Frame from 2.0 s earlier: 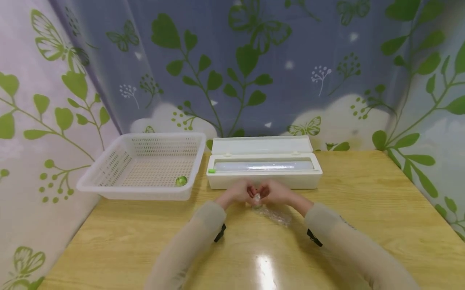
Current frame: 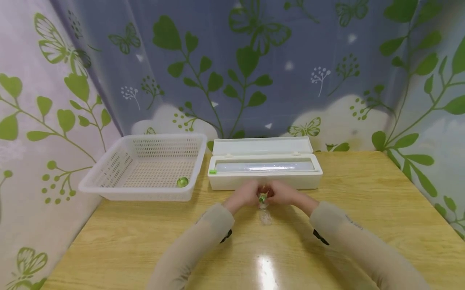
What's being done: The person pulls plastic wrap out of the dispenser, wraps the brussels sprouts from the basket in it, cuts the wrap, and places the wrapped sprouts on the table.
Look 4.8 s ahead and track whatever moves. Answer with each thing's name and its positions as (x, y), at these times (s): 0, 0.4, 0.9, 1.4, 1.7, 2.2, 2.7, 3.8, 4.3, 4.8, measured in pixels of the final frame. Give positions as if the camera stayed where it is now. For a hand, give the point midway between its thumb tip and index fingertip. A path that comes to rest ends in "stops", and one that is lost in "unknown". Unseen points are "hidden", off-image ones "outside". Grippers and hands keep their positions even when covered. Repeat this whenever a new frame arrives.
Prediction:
plastic-wrapped brussels sprout: (262, 200) (263, 202) (263, 209) (261, 213) (261, 212) (264, 203) (269, 206) (270, 208) (268, 205) (268, 205)
left hand: (259, 197) (258, 196) (260, 199) (260, 210) (260, 209) (260, 199) stops
right hand: (263, 195) (262, 197) (265, 205) (262, 212) (262, 211) (263, 201) (265, 198) (268, 201) stops

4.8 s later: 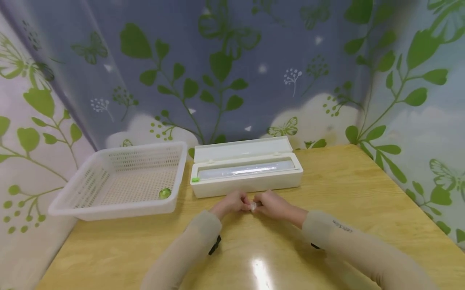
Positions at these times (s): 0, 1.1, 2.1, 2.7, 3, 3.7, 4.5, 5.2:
plastic-wrapped brussels sprout: (254, 207) (255, 207) (257, 200) (252, 194) (252, 194) (249, 191) (259, 193) (313, 188)
left hand: (249, 203) (250, 206) (247, 197) (254, 195) (254, 195) (249, 189) (248, 189) (214, 198)
right hand: (253, 206) (255, 206) (255, 198) (252, 192) (252, 192) (249, 188) (256, 192) (306, 188)

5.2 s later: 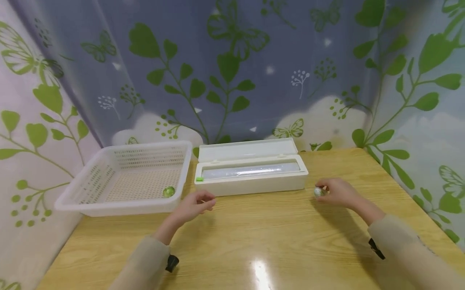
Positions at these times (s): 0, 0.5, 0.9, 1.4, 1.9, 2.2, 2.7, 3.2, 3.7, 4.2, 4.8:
left hand: (218, 198) (221, 201) (223, 200) (221, 196) (219, 182) (223, 176) (220, 182) (221, 182) (222, 180) (220, 171) (217, 171)
right hand: (311, 191) (316, 186) (316, 189) (312, 188) (302, 173) (287, 170) (282, 172) (283, 173) (282, 173) (281, 165) (283, 163)

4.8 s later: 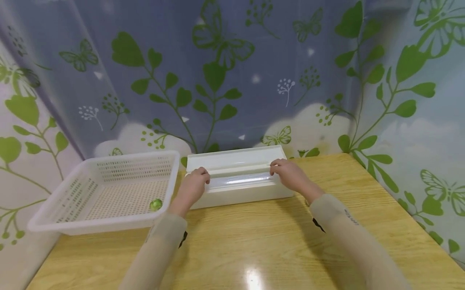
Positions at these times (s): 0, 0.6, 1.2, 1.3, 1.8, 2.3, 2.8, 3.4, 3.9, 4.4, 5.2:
clear plastic wrap sheet: (240, 178) (239, 179) (240, 178) (240, 178) (240, 172) (240, 165) (239, 160) (239, 149) (239, 149) (241, 163) (250, 189)
left hand: (206, 181) (207, 182) (207, 180) (207, 179) (202, 172) (196, 161) (200, 149) (192, 130) (191, 129) (187, 149) (201, 215)
right hand: (272, 171) (273, 173) (275, 172) (276, 171) (278, 164) (280, 153) (283, 139) (282, 120) (287, 120) (301, 137) (312, 171)

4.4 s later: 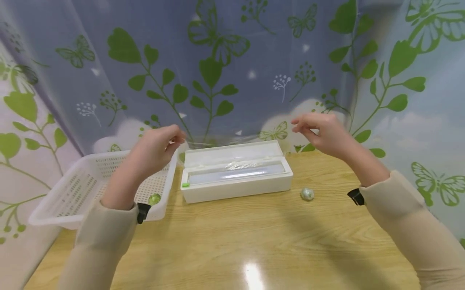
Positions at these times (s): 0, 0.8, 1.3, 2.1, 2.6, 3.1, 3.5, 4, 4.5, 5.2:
clear plastic wrap sheet: (237, 156) (245, 181) (246, 200) (243, 216) (243, 220) stops
left hand: (184, 143) (198, 207) (201, 237) (197, 258) (198, 258) (202, 254) (201, 257) (201, 259) (200, 258) (196, 231)
right hand: (295, 130) (305, 164) (306, 189) (297, 235) (298, 243) (290, 237) (292, 244) (290, 243) stops

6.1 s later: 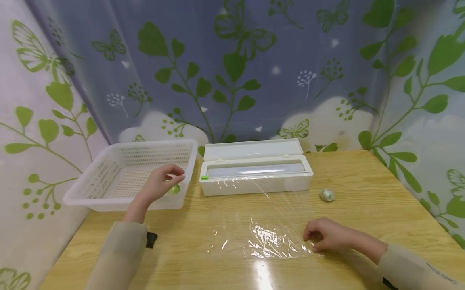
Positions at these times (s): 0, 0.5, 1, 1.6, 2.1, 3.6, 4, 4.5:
bare green brussels sprout: (174, 189) (174, 189) (174, 189) (174, 188) (170, 170) (242, 200) (261, 231) (264, 232)
left hand: (187, 174) (179, 169) (179, 179) (180, 187) (177, 170) (243, 198) (261, 228) (262, 227)

